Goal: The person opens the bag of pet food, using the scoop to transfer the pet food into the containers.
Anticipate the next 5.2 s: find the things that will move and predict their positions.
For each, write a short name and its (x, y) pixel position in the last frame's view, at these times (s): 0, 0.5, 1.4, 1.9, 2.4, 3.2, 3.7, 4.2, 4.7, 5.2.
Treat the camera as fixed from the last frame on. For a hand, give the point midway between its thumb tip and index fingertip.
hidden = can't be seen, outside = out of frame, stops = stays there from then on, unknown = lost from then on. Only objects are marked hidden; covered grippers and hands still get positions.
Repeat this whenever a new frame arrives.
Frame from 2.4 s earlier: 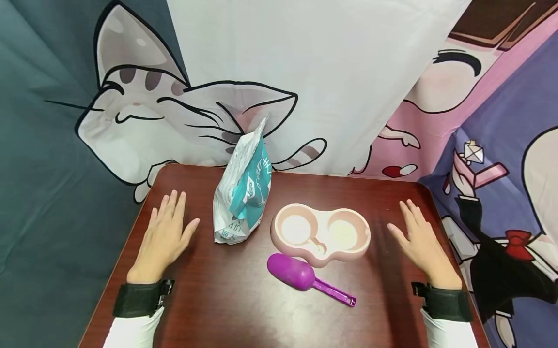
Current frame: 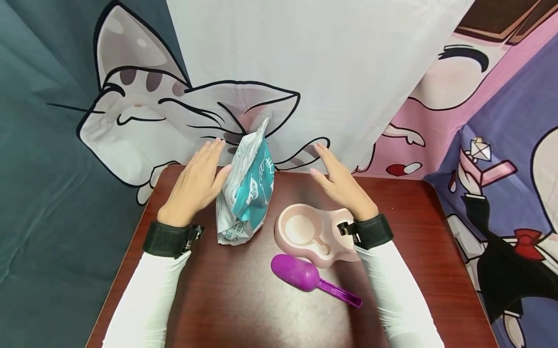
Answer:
right hand: (305, 157) (285, 144) (263, 132) (259, 132) (260, 136) (268, 131) (268, 134) stops

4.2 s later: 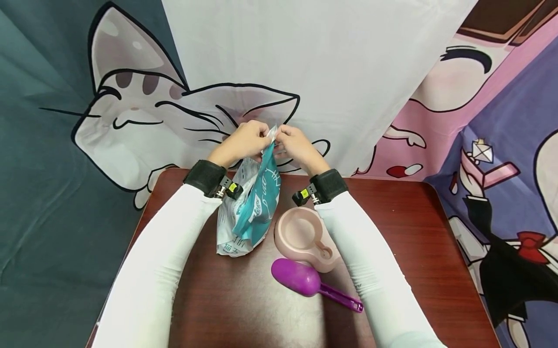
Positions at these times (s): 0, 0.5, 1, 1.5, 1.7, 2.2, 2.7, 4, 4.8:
left hand: (263, 142) (256, 141) (259, 142) (259, 147) (260, 148) (264, 151) (262, 154) (263, 158) (248, 156)
right hand: (269, 137) (270, 137) (270, 139) (268, 142) (270, 145) (263, 146) (261, 150) (259, 161) (270, 162)

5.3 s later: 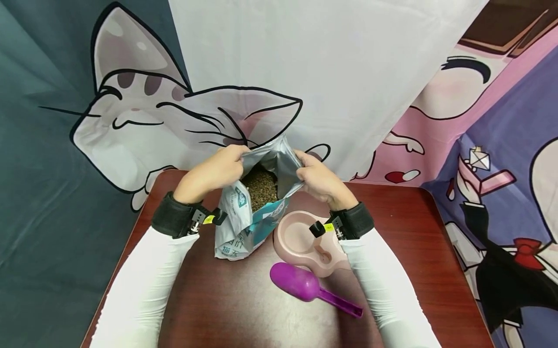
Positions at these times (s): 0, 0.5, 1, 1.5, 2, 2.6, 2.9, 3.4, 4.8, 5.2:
teal and white pet food bag: (255, 201) (257, 202) (257, 201) (257, 201) (258, 203) (258, 202) (256, 201) (234, 198) (229, 205) (228, 204)
left hand: (241, 153) (225, 154) (221, 162) (228, 159) (216, 163) (225, 161) (224, 165) (207, 152) (219, 175) (217, 173)
right hand: (284, 162) (296, 165) (297, 172) (296, 190) (295, 181) (295, 192) (292, 194) (261, 203) (270, 226) (317, 223)

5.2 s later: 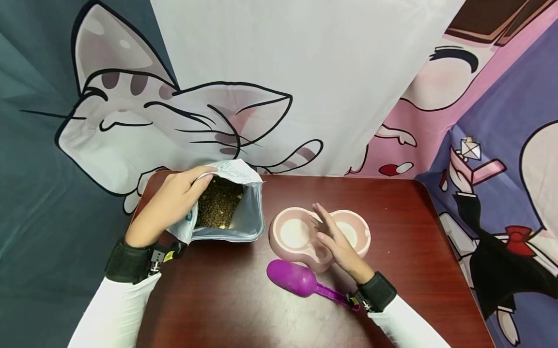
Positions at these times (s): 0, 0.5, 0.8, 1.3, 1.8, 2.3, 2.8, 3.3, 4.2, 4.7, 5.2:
purple plastic scoop: (304, 282) (304, 282) (304, 282) (304, 282) (305, 282) (304, 281) (299, 280) (296, 279) (300, 276) (301, 275) (296, 272)
right hand: (310, 219) (328, 226) (333, 239) (331, 272) (325, 296) (323, 294) (318, 288) (316, 281) (311, 284) (322, 288) (314, 287)

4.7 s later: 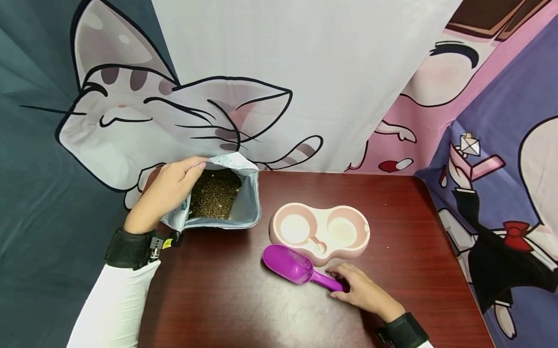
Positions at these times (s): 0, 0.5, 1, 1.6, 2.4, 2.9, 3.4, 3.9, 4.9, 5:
purple plastic scoop: (301, 270) (296, 267) (289, 268) (296, 243) (303, 214) (292, 211) (275, 206) (267, 203) (254, 206) (254, 205)
right hand: (322, 283) (314, 282) (309, 281) (315, 263) (324, 236) (315, 227) (299, 217) (287, 211) (261, 207) (263, 208)

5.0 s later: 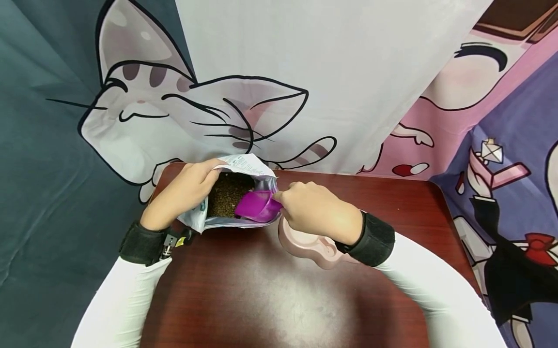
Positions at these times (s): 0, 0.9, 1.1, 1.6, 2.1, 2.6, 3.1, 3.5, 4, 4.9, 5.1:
purple plastic scoop: (268, 205) (256, 207) (254, 209) (250, 209) (248, 209) (246, 202) (245, 201) (245, 202) (253, 205) (262, 211) (270, 211)
right hand: (276, 208) (262, 213) (259, 215) (254, 216) (251, 214) (249, 209) (247, 208) (252, 211) (268, 219) (281, 224) (287, 222)

